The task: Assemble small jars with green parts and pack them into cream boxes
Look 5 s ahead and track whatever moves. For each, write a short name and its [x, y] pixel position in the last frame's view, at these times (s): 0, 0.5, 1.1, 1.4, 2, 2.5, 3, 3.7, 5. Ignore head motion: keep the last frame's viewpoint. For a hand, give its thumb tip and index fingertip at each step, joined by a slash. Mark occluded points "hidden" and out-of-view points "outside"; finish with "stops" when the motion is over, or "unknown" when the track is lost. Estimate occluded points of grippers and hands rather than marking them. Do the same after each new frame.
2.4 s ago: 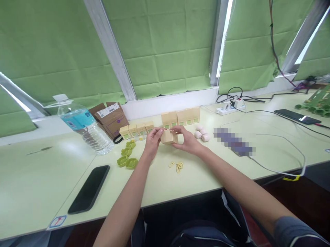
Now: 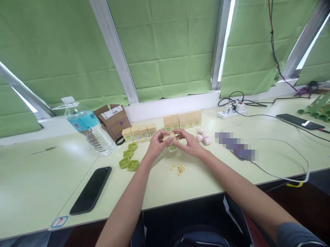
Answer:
small cream box: [169, 137] [153, 119] [157, 123] [159, 125] [160, 125] stops
small jar with green top: [172, 148] [172, 148] [172, 148] [172, 148] [174, 140] [175, 140] stops
small yellow clip: [173, 167] [173, 167] [173, 167] [173, 167] [173, 167] [173, 167] [174, 165] [170, 148] hidden
left hand: [172, 139]/[169, 136] [155, 116]/[149, 114] unknown
right hand: [174, 143]/[172, 132] [179, 135]/[174, 132] [181, 134]/[173, 132] [180, 134]/[174, 132] [177, 143]/[173, 144] [177, 150]/[174, 154] [176, 151]/[173, 153] [176, 151]/[172, 152] [174, 151]/[169, 146]

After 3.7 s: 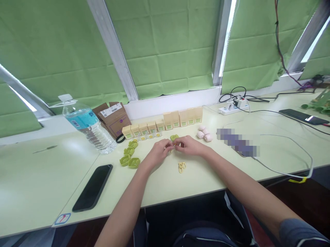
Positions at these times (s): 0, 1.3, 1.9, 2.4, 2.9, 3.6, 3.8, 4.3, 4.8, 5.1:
green plastic part: [134, 163] hidden [140, 159] [170, 139] [171, 135] [172, 136] [173, 136] [174, 137] stops
left hand: [172, 147]/[172, 149] [142, 164]/[150, 159] [137, 166]/[143, 155] [169, 145]/[176, 136] [172, 140]/[173, 129] [175, 141]/[174, 129] [175, 141]/[175, 129] [175, 142]/[177, 130] [176, 143]/[179, 132] [177, 143]/[180, 133]
right hand: [177, 148]/[173, 149] [175, 148]/[170, 143] [175, 147]/[171, 145] [177, 143]/[175, 141] [180, 135]/[175, 133] [176, 136]/[176, 134] [177, 136]/[175, 133] [177, 138]/[175, 137] [178, 139]/[177, 139] [178, 138]/[177, 141]

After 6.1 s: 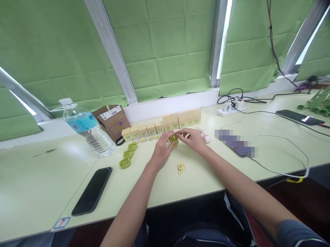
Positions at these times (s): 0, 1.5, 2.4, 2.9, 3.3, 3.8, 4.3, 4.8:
left hand: [174, 143]/[177, 133] [173, 142]/[175, 134] [173, 142]/[174, 138] [173, 143]/[173, 140] [173, 141]/[172, 137] [175, 145]/[174, 134] [170, 142]/[170, 132] [171, 143]/[172, 132]
right hand: [178, 135]/[176, 134] [177, 139]/[176, 137] [176, 142]/[172, 140] [178, 142]/[175, 141] [176, 141]/[173, 139] [176, 140]/[172, 133] [195, 133]/[193, 130] [197, 137]/[196, 134]

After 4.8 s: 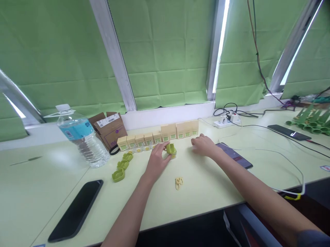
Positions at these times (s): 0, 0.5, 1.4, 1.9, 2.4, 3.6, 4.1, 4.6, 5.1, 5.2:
green plastic part: [170, 148] [168, 148] [167, 149] [167, 150] [167, 150] [167, 150] [168, 150] [167, 150] [163, 148] [163, 148]
pale pink rounded piece: hidden [175, 143] [173, 146] [172, 148] [172, 149] [171, 150] [172, 147] [170, 146] [166, 145] [166, 145]
left hand: [170, 154]/[171, 143] [169, 153]/[169, 143] [169, 153]/[170, 144] [170, 154]/[171, 144] [169, 148]/[171, 145] [165, 146]/[168, 146] [173, 153]/[172, 143] [172, 152]/[169, 142] stops
right hand: [197, 149]/[195, 146] [174, 144]/[174, 140] [172, 149]/[173, 145] [171, 149]/[171, 146] [171, 152]/[169, 144] [169, 152]/[167, 146] [173, 145]/[173, 145] [181, 141]/[172, 144] [175, 147]/[167, 142] [174, 148]/[167, 142]

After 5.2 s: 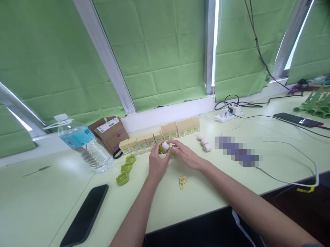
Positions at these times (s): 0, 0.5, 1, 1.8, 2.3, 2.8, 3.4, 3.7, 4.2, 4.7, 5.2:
small jar with green top: [174, 153] [174, 153] [174, 153] [172, 147] [172, 147] [172, 147] [172, 147] [175, 145] [173, 145] stops
green plastic part: [163, 149] [165, 149] [155, 148] hidden hidden hidden hidden hidden hidden hidden hidden
pale pink rounded piece: [166, 145] [168, 145] [156, 144] [155, 148] [158, 150] [157, 151] [162, 151] [163, 151] hidden hidden hidden
left hand: [170, 150]/[165, 141] [172, 150]/[168, 141] [160, 147]/[154, 143] [156, 150]/[158, 142] [159, 155]/[162, 148] [158, 150]/[162, 149] [166, 155]/[161, 145] [166, 152]/[164, 142] [174, 154]/[171, 143] stops
right hand: [173, 148]/[166, 142] [177, 144]/[172, 140] [180, 149]/[175, 142] [173, 150]/[170, 138] [174, 148]/[172, 137] [173, 150]/[170, 138] [173, 152]/[170, 142] [174, 149]/[172, 138] [173, 150]/[174, 144] [175, 147]/[174, 141] [175, 146]/[172, 140]

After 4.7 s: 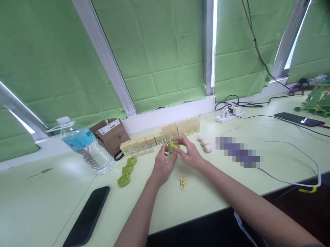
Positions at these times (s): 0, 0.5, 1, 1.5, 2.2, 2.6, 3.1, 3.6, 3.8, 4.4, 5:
small jar with green top: [174, 145] [173, 148] [176, 150] [179, 152] [175, 150] [173, 150] [174, 149] [175, 146] [175, 146] [178, 149] [178, 149]
green plastic part: hidden hidden [169, 145] [168, 148] [169, 148] [157, 147] [165, 150] [171, 153] [166, 151] [169, 152] [171, 154]
left hand: [176, 154]/[170, 141] [176, 155]/[171, 142] [171, 150]/[167, 142] [170, 149]/[168, 146] [170, 150]/[170, 149] [160, 148]/[154, 146] [167, 154]/[163, 149] [174, 157]/[171, 153] [168, 154]/[166, 150] [171, 154]/[170, 149] [162, 136]/[159, 131]
right hand: [175, 148]/[174, 142] [176, 147]/[172, 141] [175, 148]/[173, 141] [170, 158]/[171, 145] [170, 158]/[170, 147] [175, 151]/[173, 145] [174, 155]/[173, 146] [180, 149]/[176, 143] [177, 151]/[173, 143] [177, 152]/[173, 146] [176, 149]/[174, 145]

